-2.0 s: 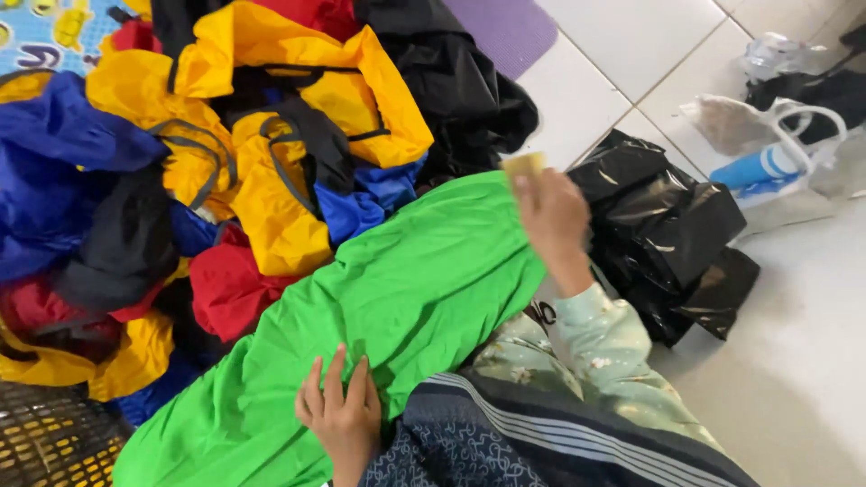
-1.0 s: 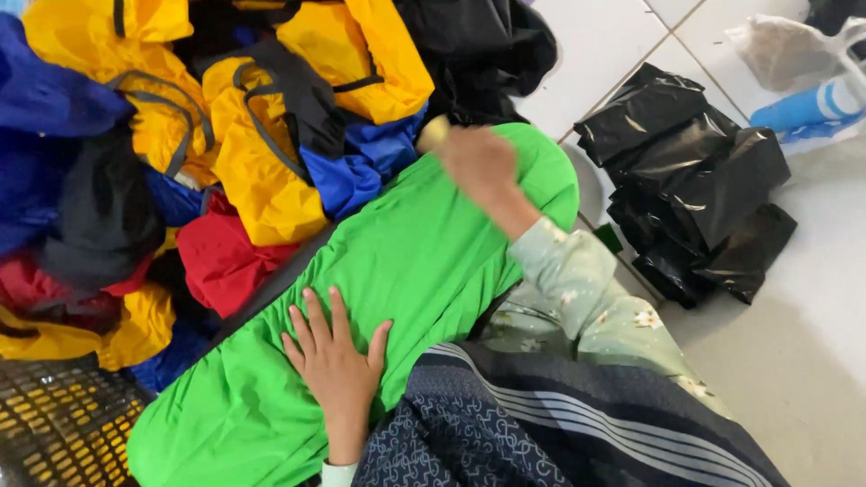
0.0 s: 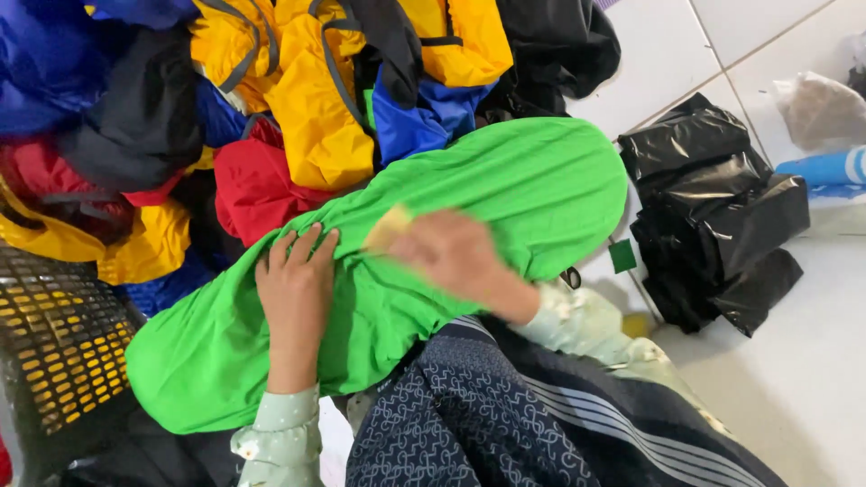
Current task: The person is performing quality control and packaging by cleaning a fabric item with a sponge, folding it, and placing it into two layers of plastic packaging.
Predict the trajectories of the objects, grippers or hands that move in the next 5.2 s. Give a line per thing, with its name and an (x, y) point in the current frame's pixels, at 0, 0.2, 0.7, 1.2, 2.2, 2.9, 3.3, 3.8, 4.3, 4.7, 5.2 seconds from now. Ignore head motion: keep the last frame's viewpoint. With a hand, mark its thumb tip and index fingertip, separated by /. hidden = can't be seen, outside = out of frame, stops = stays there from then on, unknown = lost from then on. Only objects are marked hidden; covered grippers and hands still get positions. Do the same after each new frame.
green fabric seat cover: (372, 277) (377, 271) (400, 239) (398, 249) (390, 276) (379, 271) (377, 276) (414, 258) (511, 229) (518, 205) (428, 290)
yellow sponge: (388, 230) (404, 234) (439, 292) (609, 186) (605, 257) hidden hidden hidden hidden (631, 307) (631, 307)
left hand: (332, 252)/(331, 237) (312, 228)/(315, 229) (388, 274)/(404, 249) (395, 262)/(399, 238) (261, 416)/(231, 418) (117, 398)/(176, 350) (123, 356)/(114, 419) (245, 342)/(204, 348) (334, 357)/(328, 348) (368, 349)/(360, 337) (223, 374)/(214, 355)
right hand: (408, 242)/(434, 240) (420, 244)/(443, 244) (456, 293)/(476, 287) (581, 198)/(602, 219) (625, 229)/(636, 260) (539, 201)/(547, 166) (539, 201)/(544, 168) (565, 179)/(565, 169) (691, 121)/(687, 115) (700, 70)/(695, 70) (705, 56)/(707, 48)

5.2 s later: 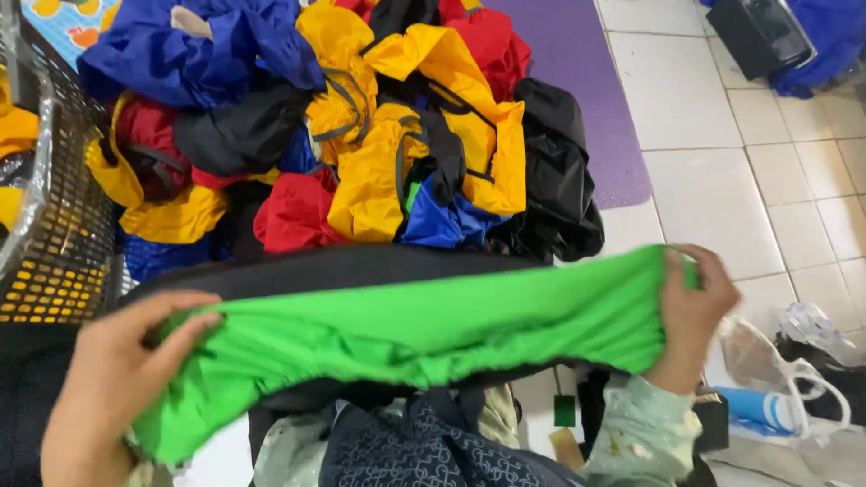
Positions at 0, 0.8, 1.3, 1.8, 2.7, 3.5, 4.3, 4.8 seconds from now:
green fabric seat cover: (413, 331) (370, 291) (356, 310) (363, 262) (381, 300) (375, 308) (393, 300) (393, 307)
left hand: (214, 320)/(215, 303) (173, 313)/(172, 333) (85, 358)/(117, 272) (96, 326)/(73, 304) (384, 348)/(387, 328) (422, 376)/(440, 341) (467, 341)/(466, 337) (480, 368)/(492, 360)
right hand: (667, 253)/(669, 249) (600, 313)/(594, 294) (623, 315)/(601, 238) (633, 278)/(657, 286) (451, 335)/(446, 322) (584, 348)/(579, 345) (518, 400)/(528, 376) (561, 410)/(583, 399)

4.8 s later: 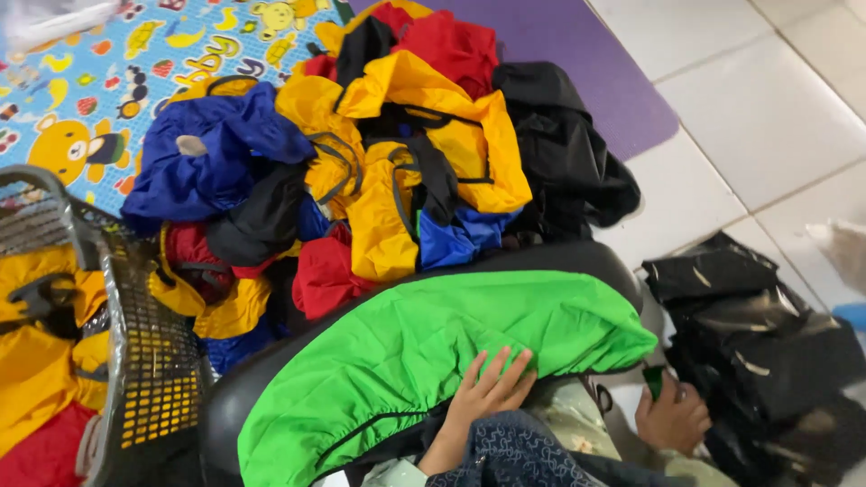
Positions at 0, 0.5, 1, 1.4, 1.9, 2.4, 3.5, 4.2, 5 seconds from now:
green fabric seat cover: (426, 345) (431, 347) (421, 349) (420, 350) (425, 347) (428, 348) (415, 348) (431, 339) (439, 326)
yellow sponge: hidden (713, 337) (556, 300) (522, 339) (562, 303) (549, 256) (363, 322) (319, 330) (258, 413)
left hand: (532, 379)/(537, 370) (552, 405)/(562, 374) (553, 399)/(546, 345) (555, 397)/(552, 355) (491, 402)/(494, 383) (473, 390)/(475, 373) (412, 390)/(350, 377) (375, 411)/(286, 408) (371, 410)/(261, 449)
right hand: (648, 390)/(668, 373) (706, 325)/(724, 314) (547, 317)/(528, 304) (521, 350)/(517, 329) (559, 311)/(565, 294) (547, 259)/(556, 243) (379, 313)/(386, 309) (339, 327)/(329, 316) (267, 418)/(282, 399)

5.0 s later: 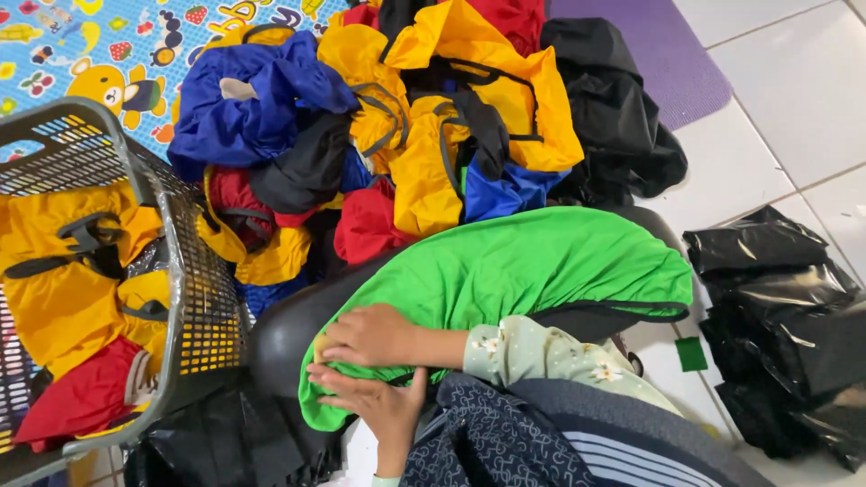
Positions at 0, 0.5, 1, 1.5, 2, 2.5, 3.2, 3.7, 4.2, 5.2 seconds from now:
green fabric seat cover: (494, 277) (489, 295) (481, 287) (480, 295) (482, 291) (470, 291) (465, 298) (490, 283) (474, 285) (476, 292)
yellow sponge: (322, 348) (443, 268) (473, 295) (481, 310) (508, 282) (683, 308) (666, 293) (655, 261) (651, 284) (754, 289)
left hand: (421, 356)/(325, 381) (423, 360)/(348, 342) (496, 353)/(492, 339) (485, 351)/(490, 340) (492, 329)/(497, 317) (516, 325)/(520, 303) unknown
right hand: (326, 355)/(338, 340) (439, 268)/(449, 283) (475, 299)/(481, 292) (483, 311)/(498, 311) (507, 283)/(520, 293) (691, 291)/(667, 298) (665, 287)/(674, 295) (647, 249)/(670, 255) (645, 280)/(663, 280) (751, 278)/(764, 296)

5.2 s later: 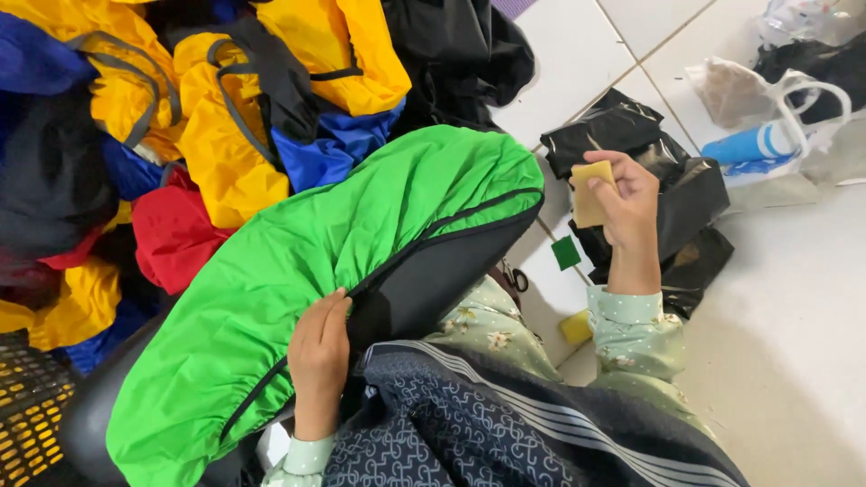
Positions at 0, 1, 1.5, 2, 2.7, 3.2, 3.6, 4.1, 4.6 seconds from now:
green fabric seat cover: (318, 277) (336, 271) (303, 297) (307, 294) (311, 292) (292, 307) (342, 259) (338, 250) (348, 247)
yellow sponge: (591, 192) (581, 219) (482, 229) (408, 237) (380, 256) (386, 267) (393, 267) (354, 261) (204, 312)
left hand: (339, 305)/(349, 296) (450, 272)/(447, 234) (437, 370)/(448, 349) (454, 282)/(443, 253) (262, 399)/(222, 410) (192, 462)/(207, 477) (395, 297)/(361, 293) (412, 293)/(390, 269) (412, 293)/(382, 276)
right hand: (588, 181)/(600, 197) (563, 200)/(562, 190) (379, 316)/(356, 308) (402, 224)/(393, 212) (362, 274)/(348, 234) (372, 301)/(355, 268) (379, 288)/(366, 260) (356, 263)/(337, 253) (198, 314)/(192, 299)

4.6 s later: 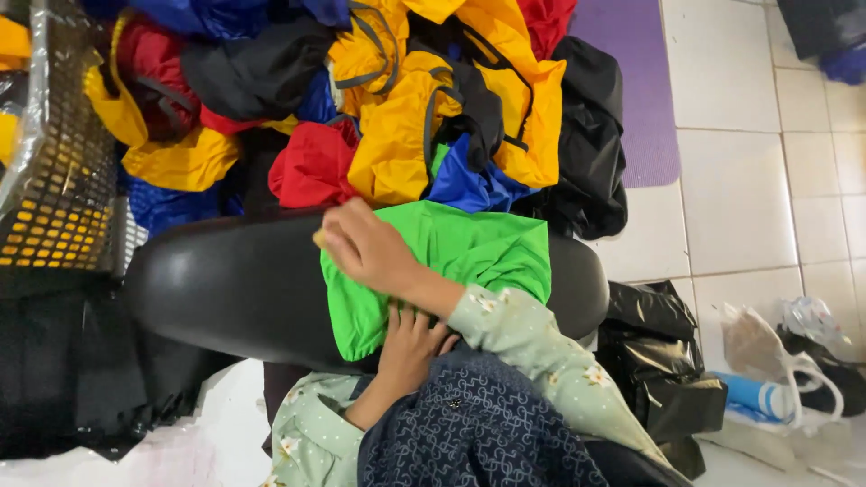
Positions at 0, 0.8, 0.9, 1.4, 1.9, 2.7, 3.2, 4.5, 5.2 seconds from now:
green fabric seat cover: (433, 264) (434, 271) (439, 272) (441, 269) (416, 265) (403, 264) (412, 301) (426, 275) (407, 286)
yellow sponge: (322, 237) (554, 321) (556, 351) (485, 347) (449, 323) (434, 263) (507, 328) hidden hidden
left hand: (456, 333)/(446, 304) (451, 337)/(454, 302) (454, 337)/(456, 302) (477, 351)/(469, 343) (421, 355)/(421, 349) (402, 331)/(404, 315) (391, 350)/(373, 330) (373, 294)/(362, 264) (372, 304)/(342, 299)
right hand: (320, 235)/(319, 221) (558, 287)/(567, 300) (541, 320)/(554, 314) (463, 347)/(467, 333) (431, 311)/(436, 301) (432, 250)/(434, 241) (474, 350)/(482, 293) (384, 317)/(383, 314) (438, 223)/(434, 229)

